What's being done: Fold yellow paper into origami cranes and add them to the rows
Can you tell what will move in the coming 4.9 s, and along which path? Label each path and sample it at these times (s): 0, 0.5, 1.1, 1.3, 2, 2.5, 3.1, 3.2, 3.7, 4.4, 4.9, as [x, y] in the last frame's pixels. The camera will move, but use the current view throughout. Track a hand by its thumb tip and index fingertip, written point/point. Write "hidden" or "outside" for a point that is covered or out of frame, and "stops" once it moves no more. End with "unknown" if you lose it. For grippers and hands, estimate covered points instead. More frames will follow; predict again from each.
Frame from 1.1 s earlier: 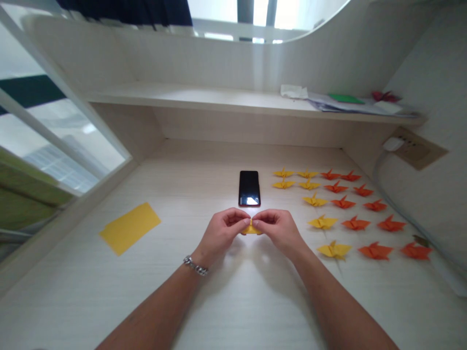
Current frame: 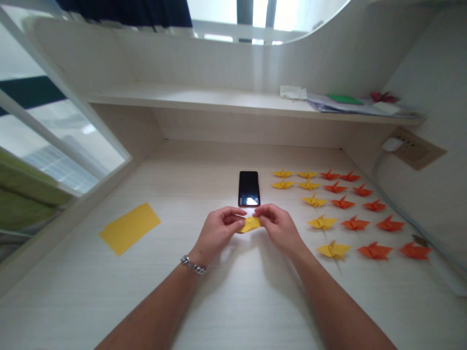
folded yellow origami paper: [250, 225] [250, 212] [249, 225] [250, 227] [252, 228] [251, 227] [251, 228] [250, 228] [249, 230] [249, 229] [249, 225]
left hand: [248, 222]/[246, 215] [249, 220]/[254, 212] [251, 223]/[251, 222] [251, 225]/[252, 223] [251, 226]/[250, 224] [250, 225]/[250, 222] [251, 224]/[248, 219] [251, 224]/[247, 220] [249, 225]/[243, 221] [247, 223]/[246, 212] [245, 216]/[242, 204]
right hand: [261, 216]/[256, 213] [249, 218]/[248, 210] [251, 223]/[250, 221] [251, 225]/[249, 222] [253, 224]/[251, 222] [253, 224]/[250, 222] [254, 225]/[250, 222] [254, 224]/[250, 221] [253, 225]/[250, 229] [253, 224]/[251, 230] [253, 222]/[252, 221]

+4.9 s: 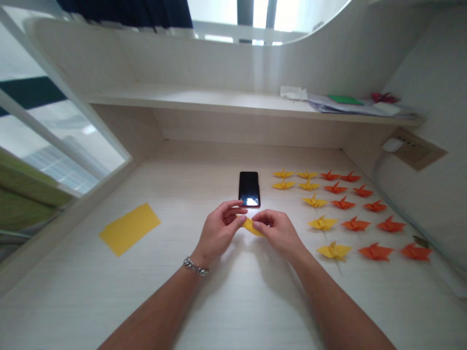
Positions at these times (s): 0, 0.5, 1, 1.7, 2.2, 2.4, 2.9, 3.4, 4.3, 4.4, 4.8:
folded yellow origami paper: [250, 226] [250, 212] [250, 212] [249, 211] [250, 210] [250, 211] [249, 212] [249, 212] [248, 210] [249, 209] [254, 209]
left hand: [246, 217]/[243, 205] [251, 220]/[247, 216] [252, 220]/[246, 216] [250, 219]/[246, 213] [250, 219]/[248, 213] [249, 218]/[246, 214] [249, 218]/[246, 214] [248, 218]/[246, 215] [247, 219]/[249, 215] [247, 221]/[250, 216] [250, 223]/[259, 218]
right hand: [254, 222]/[252, 222] [256, 215]/[255, 212] [257, 215]/[256, 212] [255, 216]/[254, 213] [255, 217]/[254, 217] [254, 217]/[252, 217] [253, 216]/[251, 216] [252, 218]/[251, 217] [253, 218]/[248, 211] [253, 218]/[248, 211] [253, 216]/[254, 210]

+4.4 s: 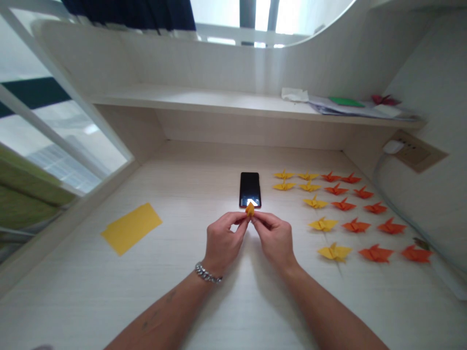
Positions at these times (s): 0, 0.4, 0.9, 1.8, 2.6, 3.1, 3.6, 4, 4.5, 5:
folded yellow origami paper: [250, 210] [256, 210] [256, 216] [251, 222] [253, 228] [253, 231] [255, 235] [255, 237] [257, 238] [250, 227]
left hand: [249, 221]/[252, 217] [251, 224]/[261, 219] [253, 223]/[253, 220] [250, 219]/[249, 216] [256, 225]/[256, 223] [257, 226]/[257, 226] [259, 228]/[258, 228] [261, 230]/[260, 231] [261, 235]/[260, 234] [253, 222]/[251, 221]
right hand: [255, 219]/[250, 212] [255, 216]/[256, 211] [256, 215]/[256, 215] [253, 218]/[252, 216] [254, 217]/[253, 217] [256, 216]/[255, 217] [252, 223]/[254, 222] [254, 223]/[256, 225] [257, 219]/[259, 222] [251, 223]/[253, 225]

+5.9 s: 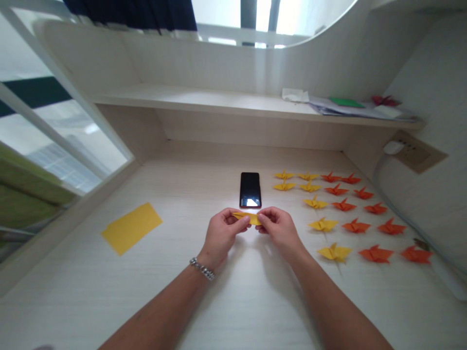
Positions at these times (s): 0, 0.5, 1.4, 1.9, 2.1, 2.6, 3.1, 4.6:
left hand: [252, 219]/[246, 218] [256, 224]/[252, 219] [255, 222]/[249, 215] [254, 225]/[253, 221] [254, 226]/[254, 222] [252, 227]/[254, 225] [255, 228]/[249, 224] [254, 224]/[253, 220]
right hand: [257, 213]/[258, 216] [255, 218]/[261, 213] [254, 220]/[256, 217] [254, 224]/[254, 221] [255, 225]/[255, 222] [256, 223]/[256, 222] [254, 229]/[257, 225] [254, 222]/[251, 218]

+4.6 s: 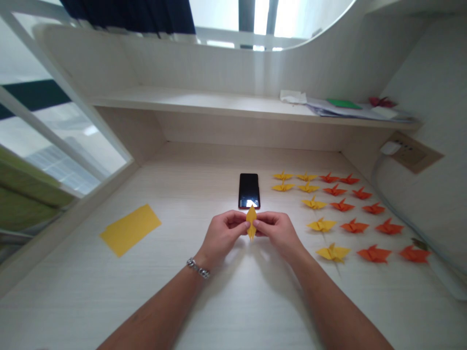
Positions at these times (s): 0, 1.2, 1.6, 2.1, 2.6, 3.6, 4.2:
folded yellow origami paper: [251, 222] [250, 232] [247, 234] [250, 222] [252, 224] [248, 214] [248, 214]

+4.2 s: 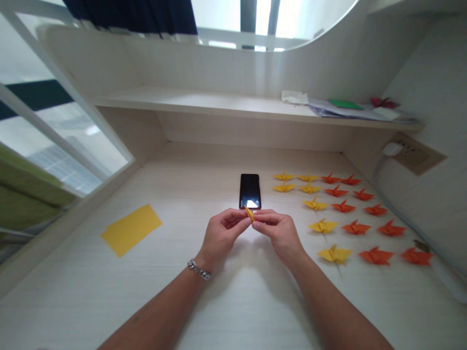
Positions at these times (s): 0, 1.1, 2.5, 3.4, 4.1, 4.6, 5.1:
folded yellow origami paper: [250, 215] [252, 219] [252, 226] [250, 226] [251, 235] [251, 232] [250, 226]
left hand: [252, 221]/[251, 217] [253, 223]/[251, 214] [254, 225]/[252, 224] [251, 222]/[252, 222] [254, 232]/[255, 233] [253, 232]/[254, 229] [254, 225]/[254, 224]
right hand: [253, 225]/[254, 218] [253, 221]/[251, 219] [254, 219]/[251, 217] [256, 224]/[252, 217] [255, 232]/[255, 231] stops

